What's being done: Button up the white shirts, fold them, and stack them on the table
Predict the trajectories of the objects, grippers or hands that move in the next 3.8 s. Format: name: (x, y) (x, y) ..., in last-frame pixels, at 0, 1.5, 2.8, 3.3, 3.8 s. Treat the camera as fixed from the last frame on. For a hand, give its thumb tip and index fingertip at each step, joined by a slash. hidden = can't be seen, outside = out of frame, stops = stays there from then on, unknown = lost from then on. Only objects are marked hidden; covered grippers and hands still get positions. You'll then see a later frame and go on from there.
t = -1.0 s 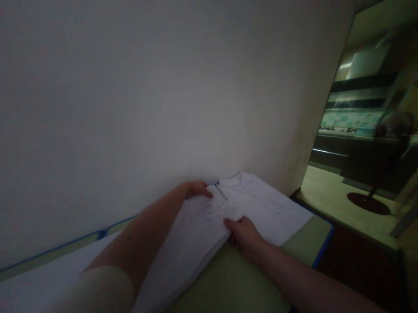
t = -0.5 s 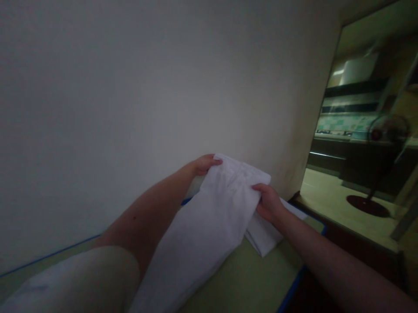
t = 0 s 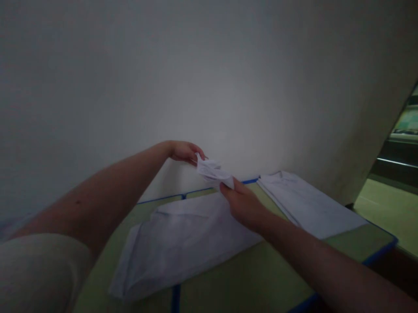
folded white shirt: (196, 230) (184, 302) (216, 278) (220, 286) (229, 284)
right hand: (209, 186)/(203, 175) outside (230, 216)/(230, 210) (235, 219)/(236, 223) (247, 217)/(244, 212)

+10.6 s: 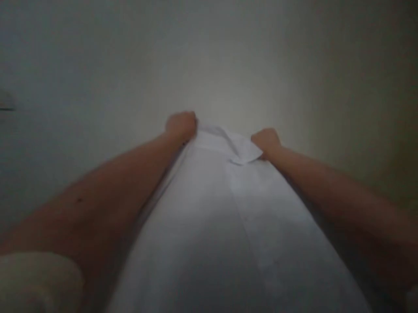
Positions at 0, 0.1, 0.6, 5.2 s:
white long-sleeved shirt: (229, 239) (225, 246) (222, 262) (266, 288)
left hand: (196, 120)/(189, 117) (194, 147)/(190, 148) (195, 188)/(190, 191) unknown
right hand: (252, 149)/(256, 146) (247, 164)/(250, 162) (237, 194)/(241, 194) (264, 240)/(257, 233)

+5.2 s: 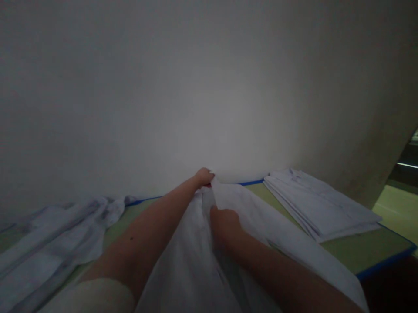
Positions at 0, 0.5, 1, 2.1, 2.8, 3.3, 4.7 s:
white long-sleeved shirt: (216, 261) (215, 257) (215, 255) (209, 253) (213, 241) (215, 239) (213, 237)

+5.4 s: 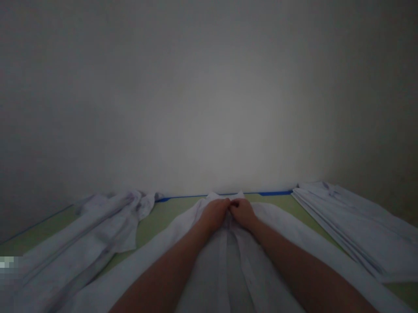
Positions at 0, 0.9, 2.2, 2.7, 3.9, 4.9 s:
white long-sleeved shirt: (229, 265) (225, 272) (224, 276) (221, 275) (219, 301) (216, 312)
left hand: (227, 209)/(229, 208) (220, 211)/(219, 212) (219, 218)/(221, 210) (219, 217)/(213, 216) (214, 243)/(215, 248) (215, 251)/(218, 256)
right hand: (230, 206)/(228, 210) (225, 212)/(225, 214) (235, 218)/(232, 207) (230, 231)/(227, 219) (225, 238)/(226, 241) (223, 250)/(221, 255)

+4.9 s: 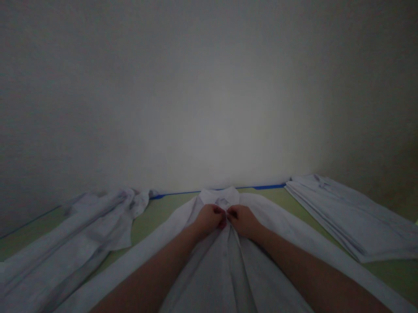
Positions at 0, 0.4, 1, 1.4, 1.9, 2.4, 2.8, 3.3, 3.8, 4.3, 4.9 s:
white long-sleeved shirt: (227, 261) (226, 265) (225, 270) (224, 274) (223, 278) (222, 284) (223, 287) (222, 289) (225, 297) (229, 303) (231, 295)
left hand: (222, 217)/(225, 221) (222, 220)/(223, 225) (221, 224)/(221, 227) (220, 225)/(221, 228) (215, 230)/(218, 230) (215, 233)/(217, 224) (215, 237)/(217, 228) (213, 237)/(215, 225) (216, 254)/(212, 256) (219, 264)/(219, 267) (224, 263)/(226, 270)
right hand: (229, 216)/(228, 220) (230, 217)/(230, 225) (225, 225)/(225, 225) (224, 224)/(226, 228) (223, 229)/(223, 233) (225, 232)/(222, 233) (226, 235)/(222, 238) (223, 231)/(221, 230) (224, 257)/(231, 246) (239, 255)/(239, 259) (233, 261)/(232, 265)

